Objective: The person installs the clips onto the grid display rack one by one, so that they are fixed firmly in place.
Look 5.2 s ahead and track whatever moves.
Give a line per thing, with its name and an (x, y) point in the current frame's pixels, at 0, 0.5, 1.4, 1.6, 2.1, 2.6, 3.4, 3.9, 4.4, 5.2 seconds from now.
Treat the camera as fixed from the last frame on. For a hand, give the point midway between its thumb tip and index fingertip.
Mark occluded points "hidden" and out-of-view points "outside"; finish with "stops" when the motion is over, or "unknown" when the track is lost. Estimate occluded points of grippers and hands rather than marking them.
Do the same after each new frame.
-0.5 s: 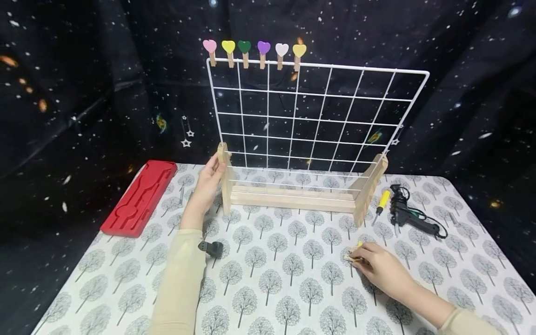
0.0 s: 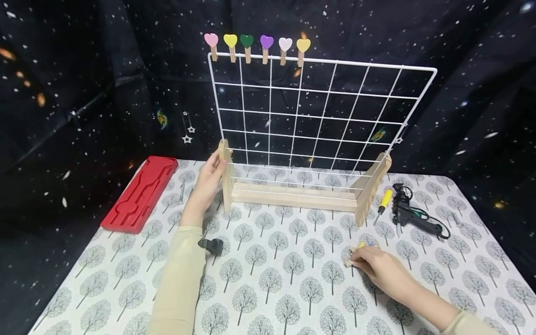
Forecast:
golden yellow heart clip: (350, 262) (344, 236) (338, 47) (331, 43) (324, 52) stops
right hand: (347, 260) (340, 234) (335, 41) (329, 33) (319, 42) (317, 48) (339, 96) (355, 231) (376, 260) (367, 266)

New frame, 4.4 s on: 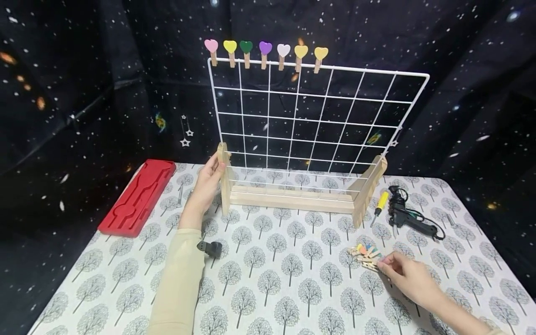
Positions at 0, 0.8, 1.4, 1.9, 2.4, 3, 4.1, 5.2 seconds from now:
dark green heart clip: (371, 266) (367, 268) (367, 269) (348, 192) (360, 76) (344, 52) (341, 63) (339, 62)
right hand: (373, 261) (364, 268) (366, 267) (344, 187) (356, 73) (343, 44) (336, 57) (333, 55)

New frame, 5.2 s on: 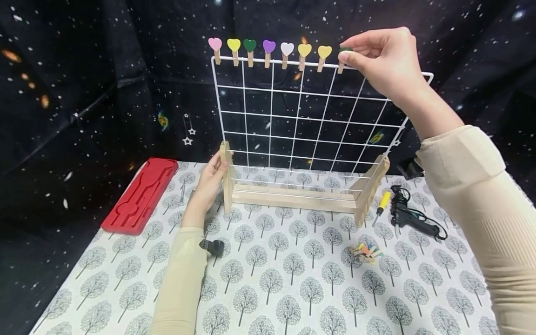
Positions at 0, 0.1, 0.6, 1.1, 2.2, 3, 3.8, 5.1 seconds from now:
bright yellow heart clip: (358, 248) (358, 248) (358, 248) (358, 248) (356, 249) (357, 248) (355, 156) (369, 54)
right hand: (337, 54) (337, 54) (343, 53) (343, 171) (352, 243) (355, 244) (354, 155) (367, 43)

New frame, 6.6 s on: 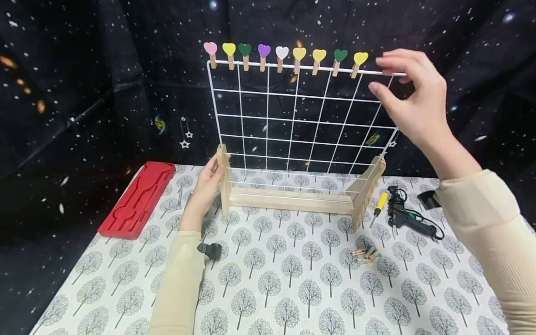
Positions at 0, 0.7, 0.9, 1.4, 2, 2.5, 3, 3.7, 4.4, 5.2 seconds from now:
orange heart clip: (359, 252) (359, 252) (359, 252) (359, 253) (361, 252) (360, 254) (363, 210) (386, 76) (373, 60) (371, 68)
right hand: (367, 79) (359, 229) (358, 240) (353, 246) (353, 249) (358, 253) (364, 213) (382, 71) (374, 52) (367, 59)

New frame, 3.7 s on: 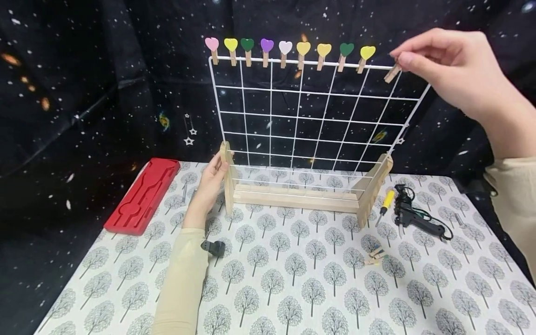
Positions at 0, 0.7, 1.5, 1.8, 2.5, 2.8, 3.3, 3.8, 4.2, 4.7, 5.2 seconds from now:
orange heart clip: (394, 71) (381, 54) (378, 63) (379, 62) (381, 60) stops
teal heart clip: (379, 255) (379, 255) (379, 255) (379, 255) (379, 255) (379, 255) (379, 255) (379, 255) (382, 254) (383, 255) (391, 235)
right hand: (390, 66) (382, 45) (375, 53) (376, 54) (383, 49) (398, 78) (377, 210) (377, 249) (377, 253) (381, 254) (385, 234)

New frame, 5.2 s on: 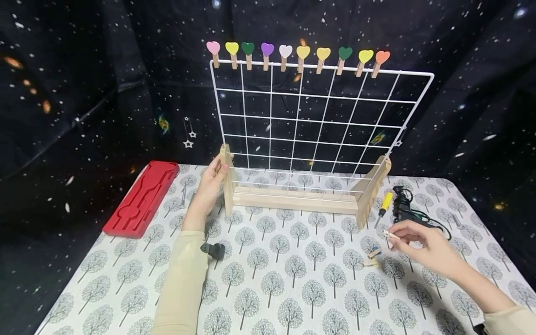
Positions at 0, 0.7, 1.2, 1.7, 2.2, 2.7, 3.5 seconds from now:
teal heart clip: (391, 235) (423, 113) (418, 47) (413, 61) (409, 54) (402, 65) (397, 66)
right hand: (384, 235) (421, 116) (425, 46) (413, 63) (413, 52) (409, 60) (397, 61)

